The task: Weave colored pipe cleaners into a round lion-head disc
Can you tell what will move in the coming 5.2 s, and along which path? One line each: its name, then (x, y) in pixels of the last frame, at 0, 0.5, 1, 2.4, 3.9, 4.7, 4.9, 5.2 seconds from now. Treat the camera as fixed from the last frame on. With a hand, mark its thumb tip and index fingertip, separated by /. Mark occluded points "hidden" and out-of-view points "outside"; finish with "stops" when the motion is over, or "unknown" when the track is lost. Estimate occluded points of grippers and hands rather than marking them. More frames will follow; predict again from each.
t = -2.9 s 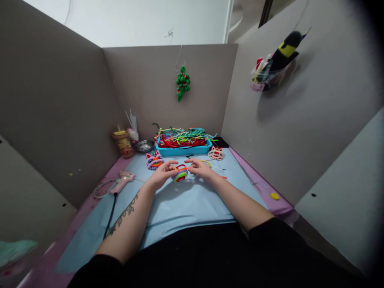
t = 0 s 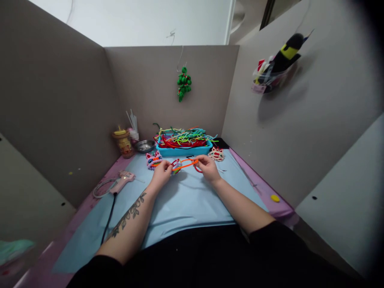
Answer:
multicolored woven pipe-cleaner disc: (176, 166) (178, 166) (183, 168) (186, 180) (167, 164) (180, 174) stops
orange pipe cleaner: (184, 166) (185, 167) (191, 167) (182, 176) (174, 185) (183, 203) (180, 200) (187, 193)
left hand: (173, 167)/(172, 168) (176, 166)/(172, 166) (180, 169)/(178, 170) (185, 174)/(183, 169) (164, 159)/(159, 156) (182, 168)/(178, 164) (182, 168)/(179, 165) (182, 169)/(177, 163)
right hand: (195, 162)/(194, 161) (194, 161)/(196, 161) (196, 159)/(196, 160) (186, 169)/(185, 169) (194, 200)/(183, 197) (182, 174)/(179, 171) stops

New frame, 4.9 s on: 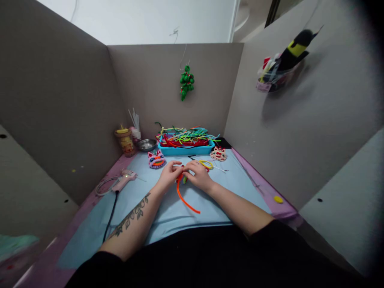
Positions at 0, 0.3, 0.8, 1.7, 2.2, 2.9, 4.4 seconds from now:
orange pipe cleaner: (182, 199) (189, 193) (174, 199) (177, 199) (194, 186) (194, 165) (196, 162)
right hand: (184, 172)/(182, 171) (185, 172)/(183, 172) (185, 172)/(184, 172) (184, 174)/(184, 175) (184, 176)/(185, 176) (187, 174)/(186, 169) (192, 164)/(192, 167)

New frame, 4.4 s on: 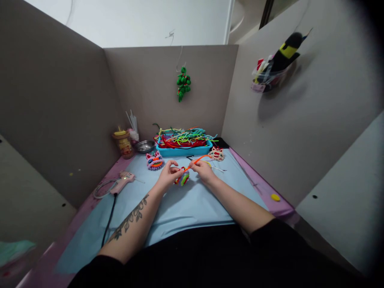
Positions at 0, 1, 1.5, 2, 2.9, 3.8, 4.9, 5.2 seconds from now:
orange pipe cleaner: (194, 162) (189, 170) (181, 170) stops
right hand: (190, 165)/(190, 168) (183, 173)/(184, 173) (188, 166)/(187, 168) (188, 166)/(188, 168) (187, 168)/(186, 170) (186, 172)/(183, 173) (185, 171)/(184, 171) (186, 169)/(187, 168)

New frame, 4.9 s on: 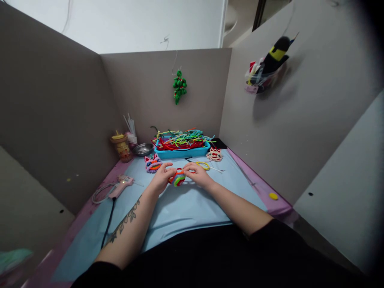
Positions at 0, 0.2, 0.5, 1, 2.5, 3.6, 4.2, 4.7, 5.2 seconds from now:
orange pipe cleaner: (179, 174) (181, 173) (183, 172) (187, 166) (189, 164) (192, 173) (190, 175) (179, 166) (180, 166)
left hand: (177, 171)/(172, 165) (178, 170)/(173, 164) (180, 171)/(174, 164) (181, 173)/(176, 166) (182, 176)/(182, 180) (183, 180)/(180, 177) (183, 182)/(183, 176) (180, 172)/(175, 167) (183, 174)/(179, 171)
right hand: (183, 172)/(182, 173) (184, 171)/(186, 170) (185, 170)/(189, 159) unknown

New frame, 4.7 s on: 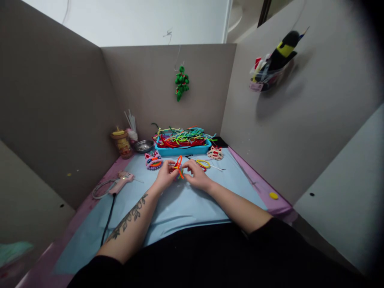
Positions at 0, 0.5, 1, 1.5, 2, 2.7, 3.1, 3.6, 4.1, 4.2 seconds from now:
multicolored woven pipe-cleaner disc: (179, 170) (180, 176) (181, 171) (179, 170) (180, 171) (179, 172) (178, 171) (177, 171) (171, 165) (167, 163)
orange pipe cleaner: (179, 163) (181, 164) (182, 163) (185, 162) (186, 165) (181, 168) (181, 164) (178, 163) (175, 173) (176, 172)
left hand: (181, 170)/(175, 165) (184, 172)/(180, 168) (183, 170)/(179, 166) (184, 171)/(180, 166) (179, 168)/(175, 165) (180, 170)/(177, 167) (179, 170)/(174, 166) (178, 168)/(178, 168) (166, 165)/(165, 162) (163, 164)/(160, 160)
right hand: (187, 174)/(182, 168) (183, 175)/(179, 174) (186, 168)/(185, 170) (183, 167)/(187, 171) (181, 178)/(184, 178) (186, 173)/(181, 163) (181, 176)/(178, 176) (179, 179)/(175, 181) (183, 179)/(178, 182) (185, 178)/(181, 180)

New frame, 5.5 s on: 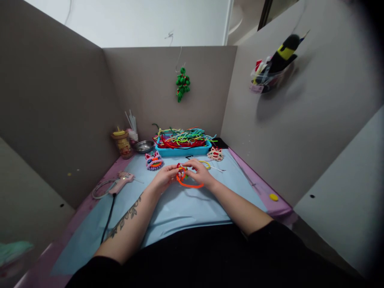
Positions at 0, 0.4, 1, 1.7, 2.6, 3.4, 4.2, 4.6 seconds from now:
orange pipe cleaner: (188, 186) (180, 194) (176, 168) (177, 169) (190, 167) (194, 168) (193, 164) (190, 163)
left hand: (181, 170)/(183, 167) (181, 170)/(180, 167) (181, 170)/(179, 166) (180, 167)/(174, 167) (180, 167)/(173, 166) (180, 168)/(173, 166) (180, 168)/(171, 167) (177, 164)/(173, 163)
right hand: (185, 171)/(182, 166) (184, 176)/(184, 173) (189, 164)/(190, 167) (185, 168)/(187, 168) stops

